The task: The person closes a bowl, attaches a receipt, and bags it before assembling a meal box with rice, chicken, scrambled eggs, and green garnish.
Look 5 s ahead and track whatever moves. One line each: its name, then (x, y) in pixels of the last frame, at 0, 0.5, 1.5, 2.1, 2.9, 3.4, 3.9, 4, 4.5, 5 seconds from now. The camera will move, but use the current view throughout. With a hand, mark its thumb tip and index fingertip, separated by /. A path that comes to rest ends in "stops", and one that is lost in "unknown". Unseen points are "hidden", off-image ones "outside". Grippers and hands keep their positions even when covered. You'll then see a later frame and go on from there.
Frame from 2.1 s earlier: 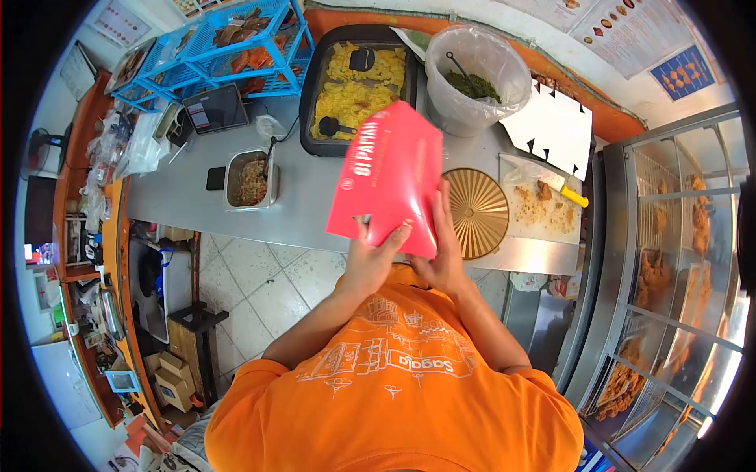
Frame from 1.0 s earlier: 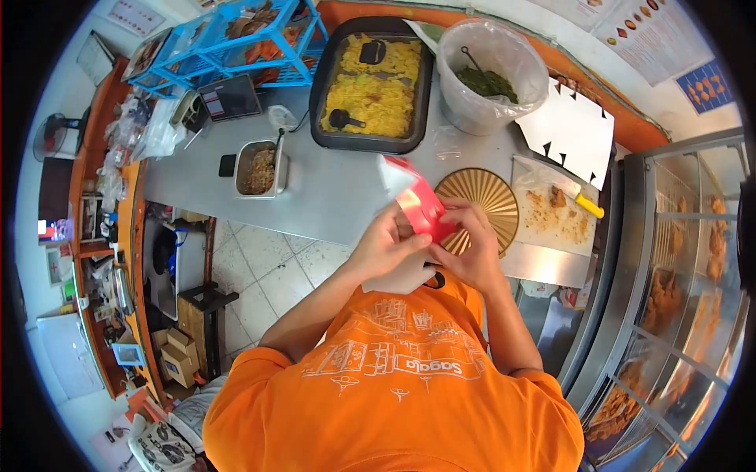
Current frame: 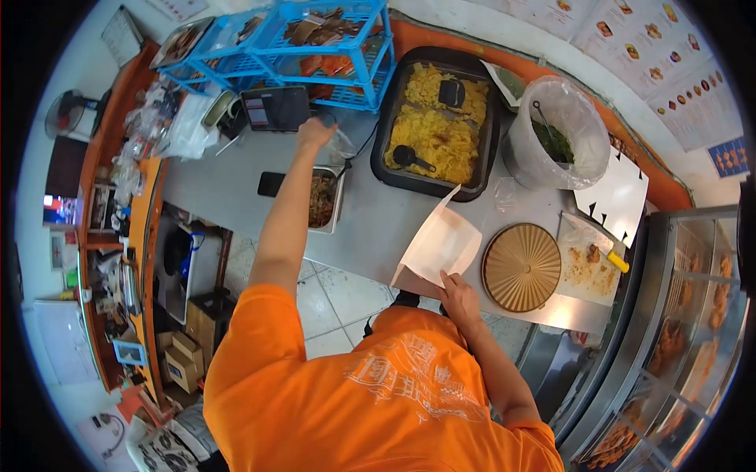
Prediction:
left hand: (332, 127)/(318, 125) (473, 228)/(475, 219) (565, 254)/(558, 257) (592, 296)/(588, 290) (599, 296)/(599, 291) (601, 312)/(601, 309) (570, 233)/(566, 227) (578, 241)/(574, 234) (591, 254)/(590, 253) (607, 247)/(605, 226)
right hand: (440, 289)/(442, 273) (480, 263)/(491, 253) (609, 296)/(588, 278) (588, 276)/(585, 255) (578, 269)/(586, 249) (631, 278)/(619, 260) (600, 249)/(596, 247) (598, 253)/(593, 252) (600, 259)/(604, 260) (609, 266)/(615, 270)

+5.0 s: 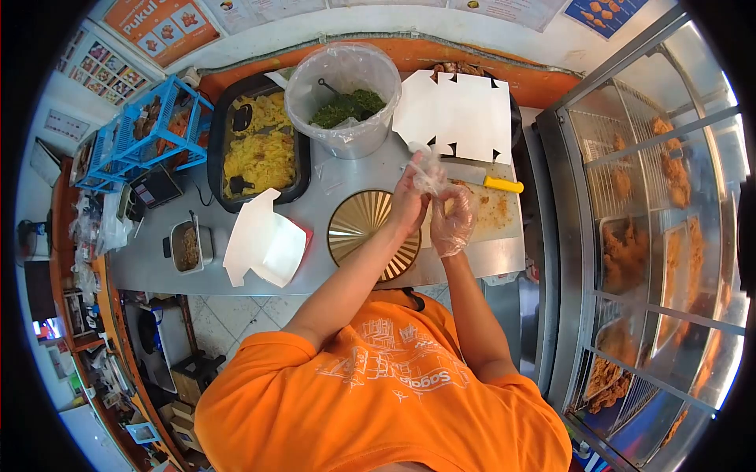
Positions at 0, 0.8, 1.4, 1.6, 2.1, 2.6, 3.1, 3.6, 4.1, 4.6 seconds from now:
left hand: (429, 176)/(425, 155) (385, 180)/(370, 171) (351, 197)/(348, 175) (347, 184)/(331, 153) (323, 166)/(346, 153) (307, 165)/(336, 149) (356, 188)/(347, 159) (297, 172)/(332, 151) (274, 169)/(315, 147) (345, 201)/(338, 198)
right hand: (439, 196)/(444, 196) (396, 201)/(395, 206) (349, 206)/(347, 202) (351, 186)/(352, 184) (345, 178)/(351, 175) (345, 195)/(342, 188) (345, 215)/(335, 205) (331, 207)/(329, 196) (319, 228)/(313, 219) (415, 244)/(421, 246)

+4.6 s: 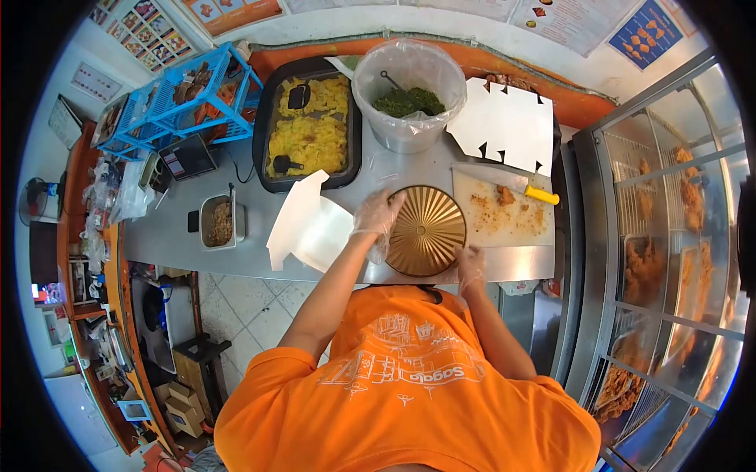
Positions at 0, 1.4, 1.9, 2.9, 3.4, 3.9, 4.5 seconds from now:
round gold ribbed lid: (423, 230) (413, 72) stops
blue cooler lid: hidden (624, 457) (624, 457) (654, 437) (658, 433) (622, 447) (622, 447)
white wrapped rice ball: hidden hidden hidden hidden hidden outside (615, 401)
left hand: (403, 192)/(391, 189) (606, 445)/(609, 448) (621, 465)/(634, 457) (631, 458)/(646, 456) (633, 459)/(648, 460) outside (601, 375)/(600, 367)
right hand: (462, 241)/(465, 245) outside outside (631, 457)/(637, 452) (623, 425)/(631, 414) outside (677, 362)/(676, 365)

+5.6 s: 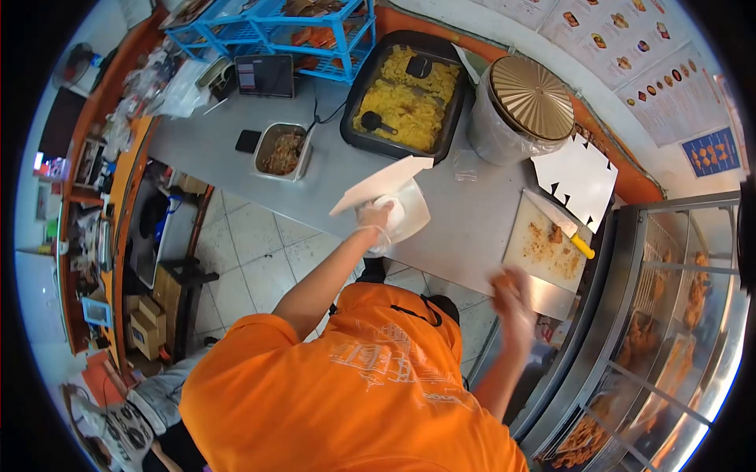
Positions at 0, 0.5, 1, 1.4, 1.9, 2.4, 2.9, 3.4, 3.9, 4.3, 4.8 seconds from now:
red and white paper meal box: (396, 206) (389, 211) (385, 221) stops
round gold ribbed lid: (532, 98) (532, 98) (532, 98) (532, 98) (532, 98) (532, 98) (532, 98) (532, 98) (532, 98) (533, 104) (614, 172)
piece of fried chicken: (506, 284) (403, 208) stops
small clear plastic bag: (465, 168) (463, 159) (464, 176) (365, 130) (256, 131) (241, 115) (248, 114) (253, 111) (295, 121) (382, 113) (449, 107)
left hand: (394, 203)/(377, 199) (385, 216)/(374, 195) (462, 177)/(450, 175) (346, 142)/(350, 141) (253, 146)/(253, 150) (234, 118)/(226, 122) (236, 108)/(237, 115) (247, 112)/(239, 109) (292, 121)/(298, 94) (399, 135)/(400, 105) (459, 128)/(455, 101)
right hand: (503, 286)/(510, 268) (454, 182)/(456, 171) (461, 178)/(465, 176) (363, 139)/(366, 133) (257, 140)/(249, 131) (244, 114)/(237, 108) (249, 101)/(245, 110) (250, 112)/(252, 110) (298, 114)/(305, 119) (567, 119)/(588, 132) (604, 220)/(621, 212)

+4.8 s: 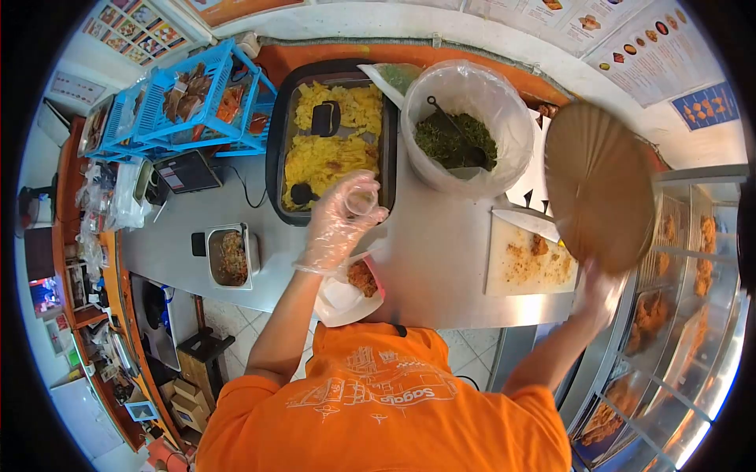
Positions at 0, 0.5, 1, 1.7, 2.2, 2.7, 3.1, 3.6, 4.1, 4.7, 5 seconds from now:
round gold ribbed lid: (599, 186) (439, 249) stops
small clear plastic bag: (360, 199) (388, 165) (411, 162) (422, 118) (458, 123) (451, 118) (476, 131) (476, 138) (466, 141) (473, 145) (476, 144)
long black serving spoon: (454, 127) (454, 127) (451, 100) (498, 123) (513, 138) (481, 106) stops
left hand: (383, 213)/(370, 176) (408, 177)/(399, 139) (426, 175)/(423, 136) (443, 124)/(430, 95) (471, 136)/(461, 116) (465, 127)/(453, 108) (480, 130)/(479, 120) (473, 135)/(472, 132) (462, 126)/(455, 123) (485, 150)/(487, 142) (489, 149)/(492, 142)
right hand: (590, 250)/(610, 234) (467, 277)/(463, 267) (444, 110)/(452, 113) (520, 111)/(502, 120) (514, 132)/(509, 126) (521, 128)/(524, 130) (490, 128)/(480, 134) (497, 126)/(489, 134) (474, 138)/(476, 140) (500, 106)/(502, 109) (497, 127)/(498, 126)

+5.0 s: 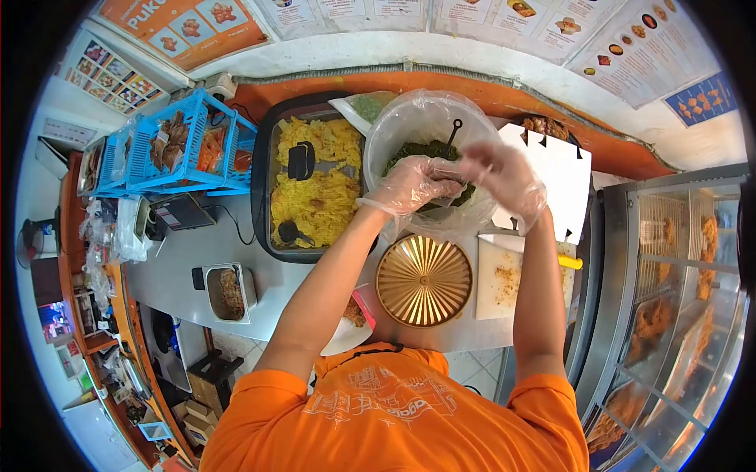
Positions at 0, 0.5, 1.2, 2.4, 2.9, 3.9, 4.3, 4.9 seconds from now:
red and white paper meal box: (353, 322) (353, 322) (353, 322) (333, 327) (333, 325) (293, 325) stops
round gold ribbed lid: (423, 280) (423, 280) (423, 280) (474, 196) (449, 151) (404, 171) stops
white wrapped rice ball: (334, 326) (334, 326) (334, 326) (334, 326) (331, 326) (317, 322) stops
small clear plastic bag: (449, 177) (450, 185) (446, 187) (317, 330) (312, 322) (301, 307) stops
black-rimmed glass pan lid: (311, 176) (311, 176) (311, 176) (311, 176) (311, 176) (320, 168) (292, 159) (301, 161)
short black round scoop: (292, 232) (292, 232) (292, 232) (292, 232) (292, 232) (292, 232) (289, 231) (298, 205)
left hand: (459, 186)/(464, 177) (448, 163)/(449, 169) (449, 167)/(445, 168) (317, 333)/(321, 326) (325, 325)/(324, 319) (250, 231)/(271, 235) (206, 214)/(221, 214) (228, 233)/(227, 219)
right hand: (466, 162)/(468, 159) (470, 179)/(473, 189) (466, 175)/(466, 185) (544, 169)/(548, 153) (504, 146)/(508, 132) (384, 252)/(381, 245) (292, 249)/(293, 233) (298, 222)/(297, 212)

